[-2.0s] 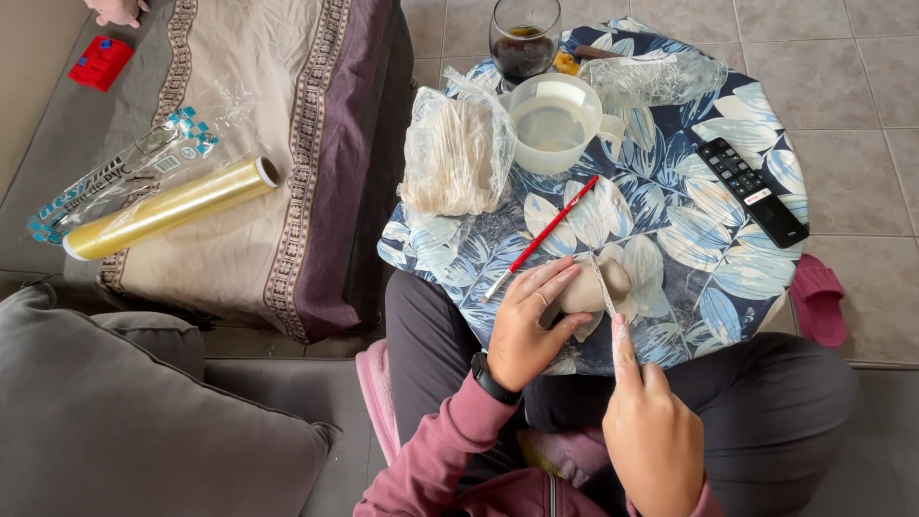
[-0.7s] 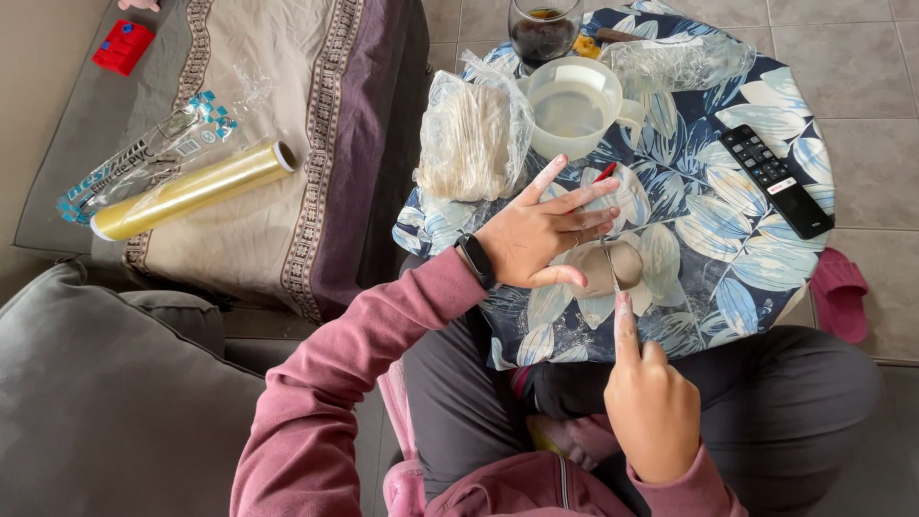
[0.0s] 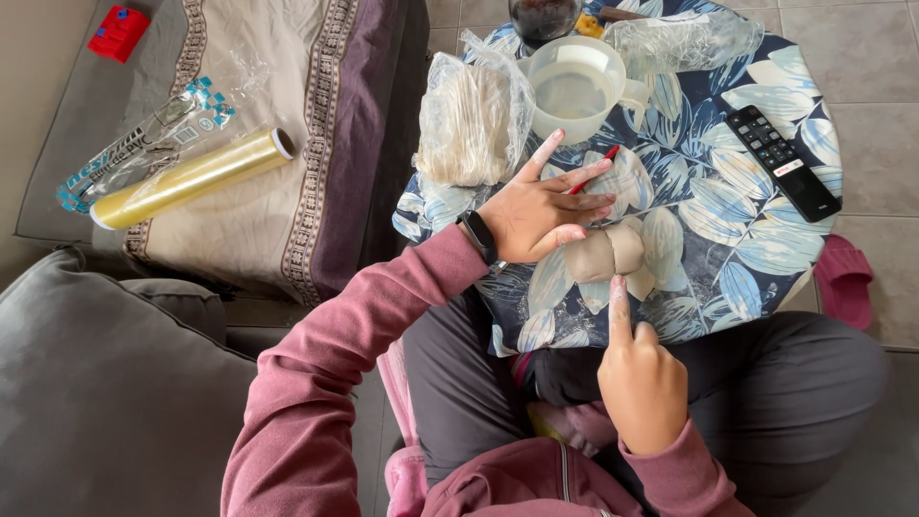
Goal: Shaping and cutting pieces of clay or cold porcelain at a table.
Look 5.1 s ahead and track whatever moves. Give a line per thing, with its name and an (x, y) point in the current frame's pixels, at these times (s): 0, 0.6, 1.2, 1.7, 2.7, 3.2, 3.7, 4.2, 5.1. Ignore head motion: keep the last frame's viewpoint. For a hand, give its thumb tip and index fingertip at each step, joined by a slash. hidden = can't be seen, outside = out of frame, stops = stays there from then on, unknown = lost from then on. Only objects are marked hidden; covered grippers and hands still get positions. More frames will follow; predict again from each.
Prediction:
table knife: (617, 279) (618, 280) (619, 290) (619, 284) (642, 291) (665, 312) (674, 308) (646, 312) (650, 337)
beige clay piece: (589, 256) (589, 256) (589, 256) (589, 256) (597, 283) (547, 288) (543, 282) (511, 236) (487, 232)
beige clay piece: (626, 248) (626, 248) (626, 248) (626, 248) (626, 248) (642, 274) (663, 266) (637, 268) (611, 291)
left hand: (584, 230)/(608, 205) (581, 224)/(606, 206) (585, 234)/(607, 204) (577, 221)/(602, 208) (618, 301)/(613, 241) (561, 314)/(552, 261) (564, 308)/(518, 235) (532, 247)/(494, 198) (630, 359)/(586, 227)
right hand: (631, 345)/(622, 277) (629, 343)/(620, 279) (632, 327)/(639, 319) (631, 319)/(638, 295) (658, 302)/(659, 302) (690, 330)/(689, 326) (693, 340)/(697, 320) (654, 342)/(660, 321) (654, 363)/(636, 355)

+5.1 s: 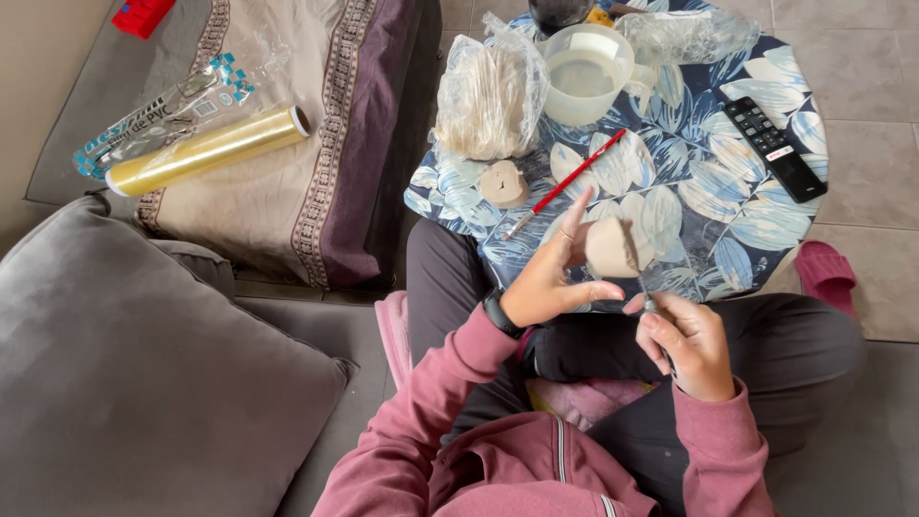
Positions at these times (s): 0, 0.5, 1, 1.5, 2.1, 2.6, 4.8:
table knife: (645, 293) (633, 274) (759, 290) (721, 223) (690, 210) stops
beige clay piece: (610, 248) (593, 247) (540, 221) (617, 242) (590, 246) (588, 250) (630, 225)
left hand: (626, 307)/(590, 187) (626, 279)/(590, 216) (564, 246)/(536, 195) (621, 266)/(626, 212) (599, 275)/(585, 223) (597, 274)/(585, 216) (661, 197)/(618, 151)
right hand: (648, 314)/(631, 309) (639, 308)/(639, 292) (751, 307)/(728, 288) (719, 244)/(717, 230) (594, 257)/(603, 221) (592, 242)/(608, 236) unknown

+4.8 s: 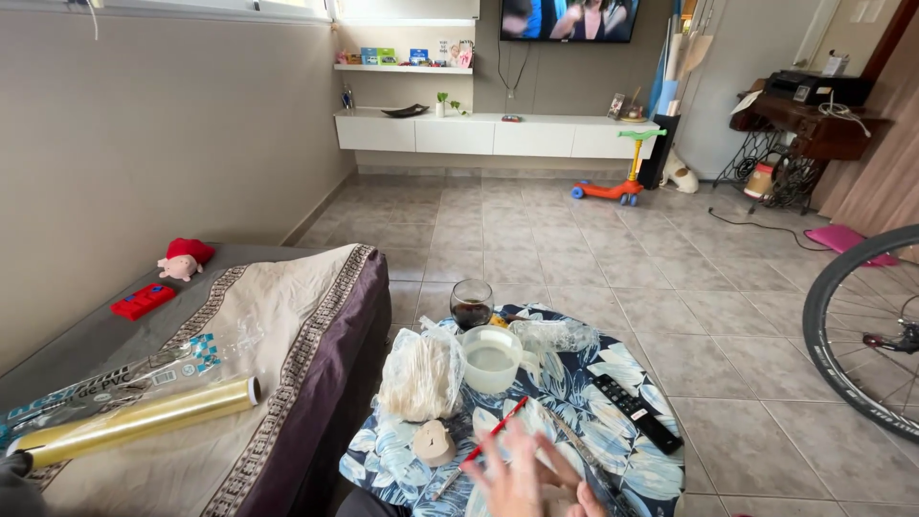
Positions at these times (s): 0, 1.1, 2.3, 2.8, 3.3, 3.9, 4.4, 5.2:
beige clay piece: (557, 501) outside outside outside (540, 482) (509, 511) (501, 486) (532, 473)
left hand: (574, 472)/(533, 432) (441, 482)/(470, 492) (458, 513)/(482, 485) (453, 510)/(475, 488) (467, 465)/(502, 448) (479, 478)/(516, 457) (524, 480)/(514, 472) (459, 489)/(483, 456)

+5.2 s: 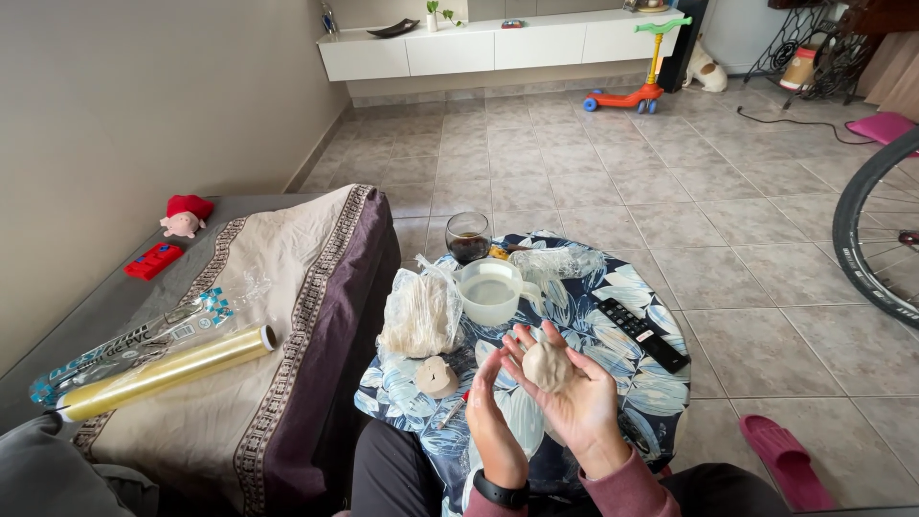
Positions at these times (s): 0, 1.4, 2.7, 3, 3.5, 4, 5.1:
beige clay piece: (547, 365) (499, 391) (515, 400) (535, 402) (533, 394) (490, 394) (544, 406)
left hand: (480, 382)/(501, 353) (467, 377)/(505, 358) (481, 379)/(447, 344) (489, 381)/(477, 345) (509, 372)/(514, 342) (500, 373)/(512, 382) (465, 373)/(500, 338)
right hand: (568, 348)/(543, 323) (513, 404)/(474, 370) (526, 389)/(495, 380) (511, 394)/(506, 385) (535, 380)/(536, 343) (529, 370)/(524, 344) (553, 371)/(539, 387)

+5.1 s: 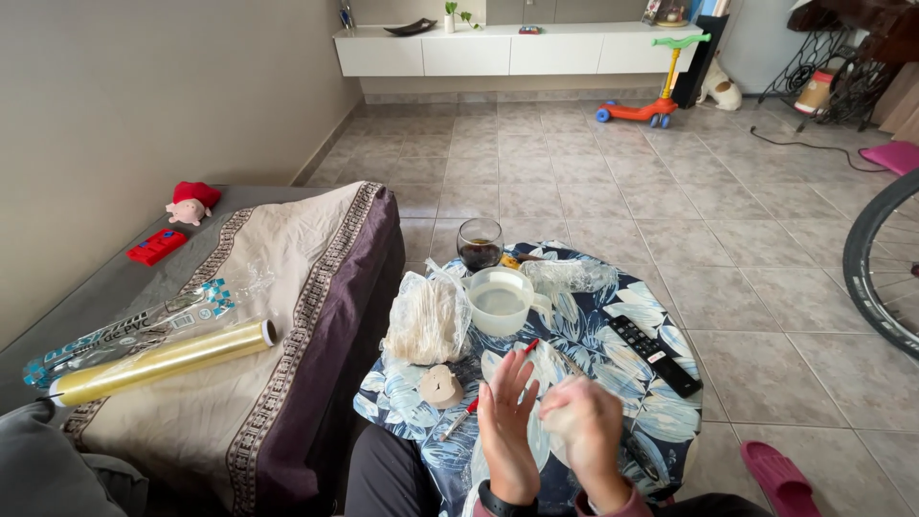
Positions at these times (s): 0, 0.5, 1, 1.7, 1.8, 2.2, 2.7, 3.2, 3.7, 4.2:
beige clay piece: (564, 428) (541, 432) (530, 439) (538, 423) (539, 424) (547, 425) (534, 435) (550, 449) (537, 454) (525, 453)
left hand: (482, 387)/(519, 351) (515, 397)/(535, 341) (516, 401)/(509, 338) (492, 371)/(498, 326) (497, 379)/(499, 332) (507, 390)/(516, 340) (506, 393)/(538, 348) (515, 418)/(559, 415) (483, 410)/(540, 383) (445, 412)/(520, 382)
right hand: (575, 391)/(559, 407) (567, 448)/(557, 385) (556, 466)/(525, 396) (573, 415)/(564, 347) (575, 419)/(559, 346) (580, 419)/(570, 339) (558, 424)/(546, 356) (556, 457)/(538, 403) (540, 453)/(521, 376) (538, 458)/(509, 397)

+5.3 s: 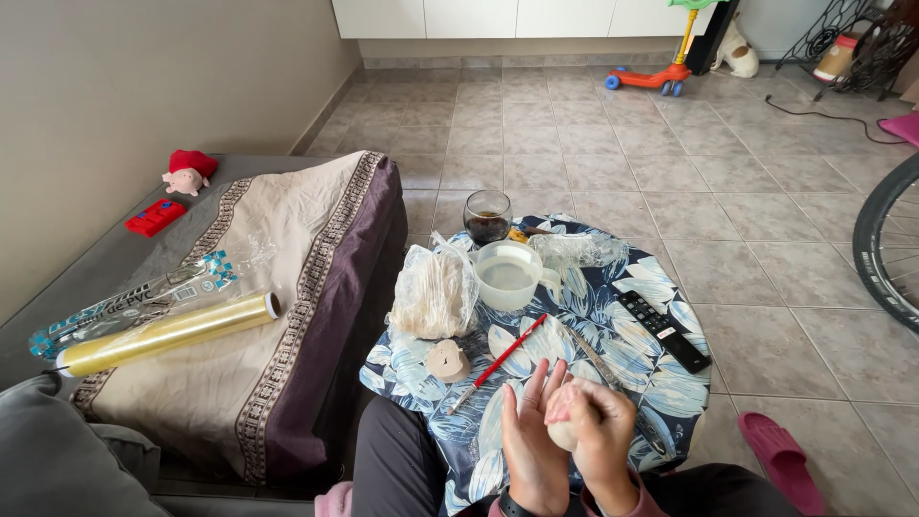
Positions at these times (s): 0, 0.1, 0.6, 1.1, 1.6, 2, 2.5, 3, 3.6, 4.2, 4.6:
beige clay piece: (569, 428) (554, 428) (527, 421) (576, 396) (542, 397) (494, 408) (546, 396) (594, 393) (531, 431) (542, 428) (536, 462)
left hand: (504, 389)/(548, 362) (503, 389)/(550, 364) (497, 375)/(530, 406) (560, 396)/(567, 368) (495, 373)/(543, 363) (465, 351)/(484, 382) (561, 404)/(559, 330) (448, 388)/(501, 358) (510, 376)/(533, 392) (534, 420)/(554, 377) (510, 400)/(537, 352)
right hand: (563, 397)/(554, 415) (539, 414)/(532, 402) (529, 426)/(530, 344) (598, 359)/(572, 364) (541, 400)/(523, 356) (515, 410)/(500, 363) (563, 372)/(529, 356) (605, 355)/(598, 380) (520, 445)/(503, 385) (565, 395)/(516, 368) (547, 488)/(510, 411)

